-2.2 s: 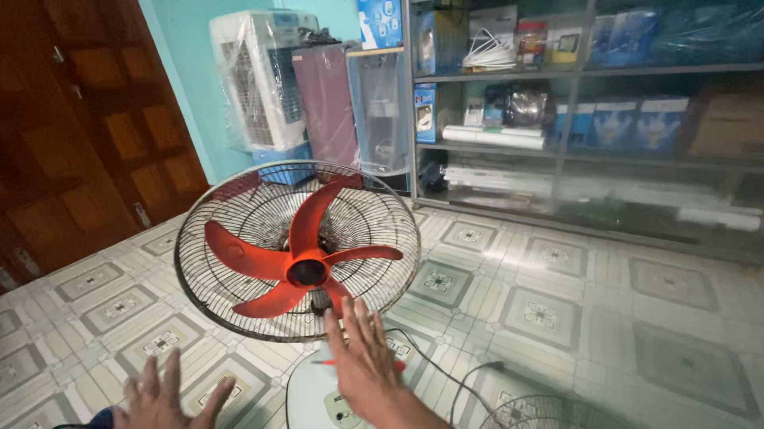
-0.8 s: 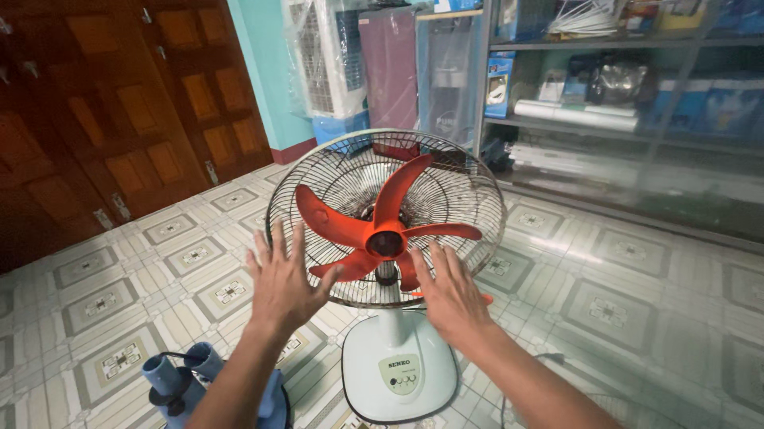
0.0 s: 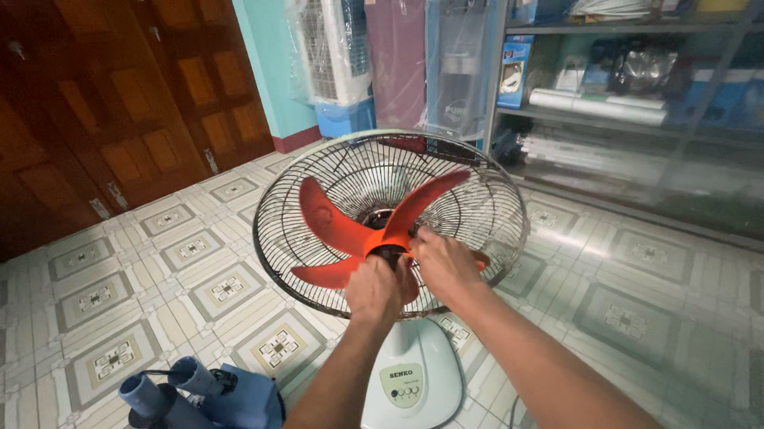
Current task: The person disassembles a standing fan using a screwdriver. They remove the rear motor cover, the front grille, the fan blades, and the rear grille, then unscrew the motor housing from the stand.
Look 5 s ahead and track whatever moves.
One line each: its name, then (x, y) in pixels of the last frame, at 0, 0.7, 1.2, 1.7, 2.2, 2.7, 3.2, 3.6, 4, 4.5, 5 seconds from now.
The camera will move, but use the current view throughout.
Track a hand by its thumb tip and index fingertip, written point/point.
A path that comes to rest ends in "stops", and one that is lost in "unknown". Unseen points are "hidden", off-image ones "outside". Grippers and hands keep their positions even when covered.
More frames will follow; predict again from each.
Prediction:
red fan blade: (387, 248) (384, 255) (385, 255) (380, 257) (374, 255) (377, 259) (373, 253) (370, 254) (368, 247) (388, 251) (373, 247)
black blade cap: (387, 255) (385, 264) (385, 262) (379, 263) (374, 263) (375, 267) (371, 258) (368, 260) (376, 260) (389, 259) (374, 257)
orange screwdriver: (413, 255) (411, 261) (448, 255) (445, 257) (433, 252) (435, 263) (432, 267) (427, 265) (419, 233) (458, 293) (416, 279)
left hand: (406, 258)/(382, 277) (379, 255)/(387, 280) (378, 255)/(394, 279) (379, 257)/(377, 281) (389, 261)/(392, 268) (380, 273)/(374, 287) (350, 268)/(386, 269) (347, 269)/(364, 286) (390, 280)/(372, 273) (392, 254)/(380, 281) (393, 261)/(380, 268)
right hand: (425, 254)/(416, 249) (424, 255)/(415, 247) (421, 259)/(418, 255) (420, 261)/(418, 256) (405, 266)/(406, 261) (410, 270)/(407, 268) (411, 273)/(407, 266) (402, 270)/(399, 270) (389, 264)/(396, 257) (433, 245)/(439, 249) (383, 243)/(379, 215)

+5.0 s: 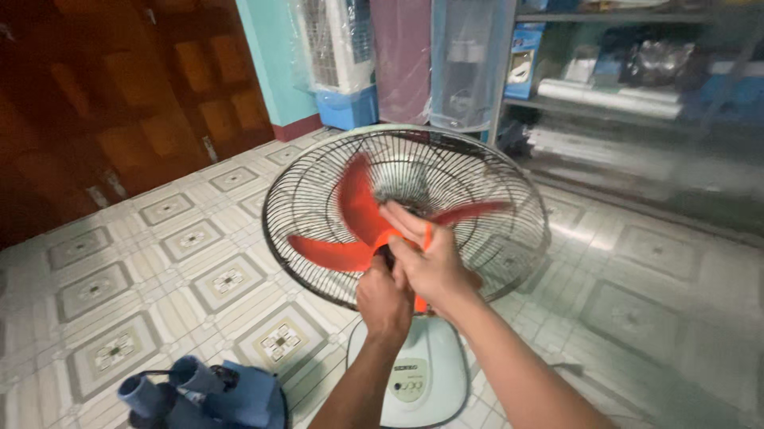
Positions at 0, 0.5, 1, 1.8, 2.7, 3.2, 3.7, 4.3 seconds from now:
red fan blade: (382, 243) (397, 250) (397, 247) (392, 247) (391, 248) (384, 247) stops
black blade cap: (384, 255) (397, 258) (397, 261) (395, 261) (398, 267) (476, 285) (633, 382) outside
orange screwdriver: (424, 276) (426, 320) (390, 318) (396, 322) (413, 326) (489, 352) outside outside
left hand: (400, 257)/(387, 264) (398, 283)/(378, 256) (395, 324)/(361, 297) (380, 286)/(373, 264) (386, 283)/(373, 253) (448, 294)/(430, 277) (522, 366)/(502, 354) outside/(558, 419)
right hand: (391, 240)/(388, 211) (402, 268)/(408, 284) (403, 255)/(396, 270) (409, 261)/(399, 272) (405, 268)/(405, 282) (484, 292)/(478, 295) (649, 393)/(633, 391) outside

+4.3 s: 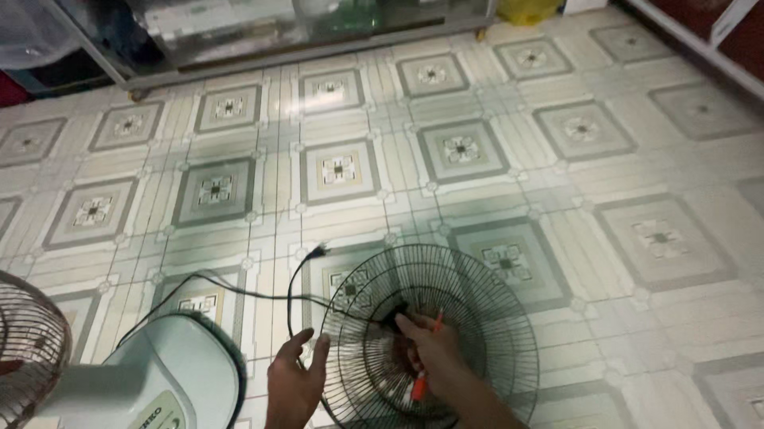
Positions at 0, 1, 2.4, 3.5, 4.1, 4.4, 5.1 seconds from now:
red fan blade: (8, 367) (8, 367) (8, 367) outside (27, 398) (194, 376) (411, 376)
black blade cap: (394, 315) (432, 337) hidden hidden hidden hidden hidden
orange screwdriver: (426, 366) (432, 355) outside outside outside outside outside
left hand: (324, 341)/(308, 335) (381, 354)/(355, 328) outside outside outside outside outside/(382, 406)
right hand: (400, 318)/(408, 321) (419, 361)/(435, 345) outside outside outside outside (434, 398)/(441, 399)

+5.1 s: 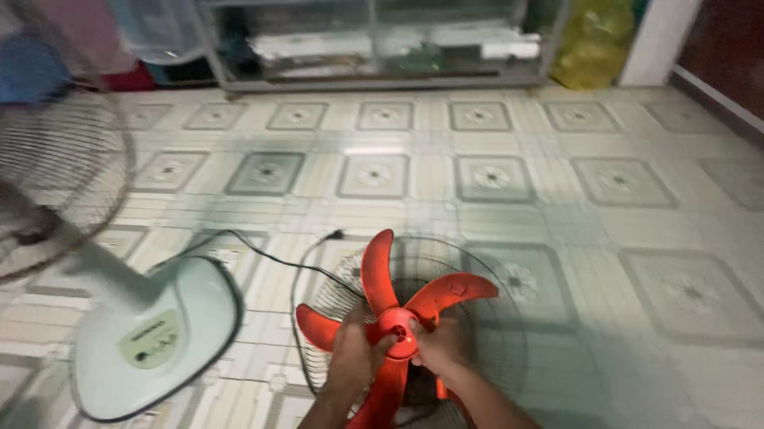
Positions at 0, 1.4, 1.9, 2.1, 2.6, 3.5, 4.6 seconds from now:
red fan blade: (399, 331) (382, 373) outside outside outside hidden hidden
orange screwdriver: (439, 363) (506, 378) (333, 391) (288, 421) outside hidden outside
front wire grille: (418, 336) (369, 359) outside outside outside hidden hidden
rear wire grille: (42, 167) (42, 167) (42, 167) (42, 167) (42, 167) (42, 167) outside
left hand: (395, 339)/(367, 308) outside outside outside outside outside outside
right hand: (412, 322)/(418, 329) (481, 335)/(486, 336) (299, 390)/(300, 393) outside outside outside outside

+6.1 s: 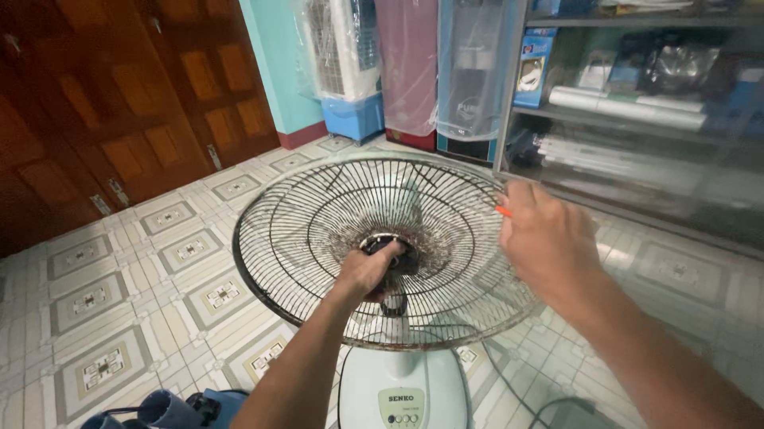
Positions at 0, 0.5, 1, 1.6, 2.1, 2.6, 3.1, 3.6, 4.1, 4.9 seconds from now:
orange screwdriver: (504, 211) (505, 212) (511, 215) (502, 221) (495, 222) (430, 314) (416, 307) (429, 266) (430, 266) (432, 314)
black grille lock nut: (387, 251) (388, 261) (385, 254) (387, 254) (379, 258) (387, 254) (388, 254) (384, 253) (395, 256) (400, 264)
left hand: (398, 248)/(387, 265) (385, 247)/(409, 272) (398, 252)/(392, 271) (385, 245)/(373, 265) (373, 245)/(368, 267) (388, 246)/(376, 272) (383, 244)/(370, 265) (380, 246)/(374, 269) (376, 264)/(400, 272) (388, 257)/(398, 288)
right hand: (504, 206)/(513, 204) (514, 211)/(510, 202) (515, 213)/(511, 200) (503, 213)/(508, 194) (490, 213)/(494, 191) (399, 258)/(401, 283) (397, 247)/(386, 258) (394, 251)/(384, 256) (387, 258)/(402, 267) (414, 258)/(413, 271)

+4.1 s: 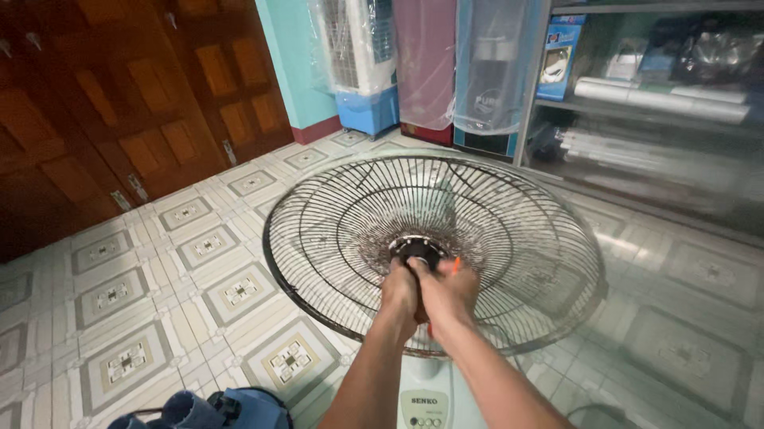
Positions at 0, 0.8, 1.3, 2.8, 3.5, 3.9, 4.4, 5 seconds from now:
orange screwdriver: (456, 266) (457, 315) (450, 323) (577, 245) (545, 222) stops
black grille lock nut: (417, 254) (422, 262) (411, 266) (416, 258) (409, 258) (411, 258) (406, 263) (409, 271)
rear wire grille: (431, 251) (431, 251) (431, 251) (431, 251) (415, 261) (416, 260) (415, 264) (413, 269)
left hand: (397, 262)/(421, 271) (410, 255)/(419, 286) (430, 262)/(399, 278) (437, 273)/(395, 257) (428, 261)/(397, 257) (436, 274)/(388, 269) (441, 279)/(405, 300) (437, 274)/(396, 265)
right hand: (411, 257)/(426, 266) (438, 258)/(436, 270) (442, 267)/(437, 279) (526, 236)/(578, 203) (552, 221)/(552, 192) (554, 222)/(549, 188) (548, 224)/(546, 192) (550, 221)/(550, 205)

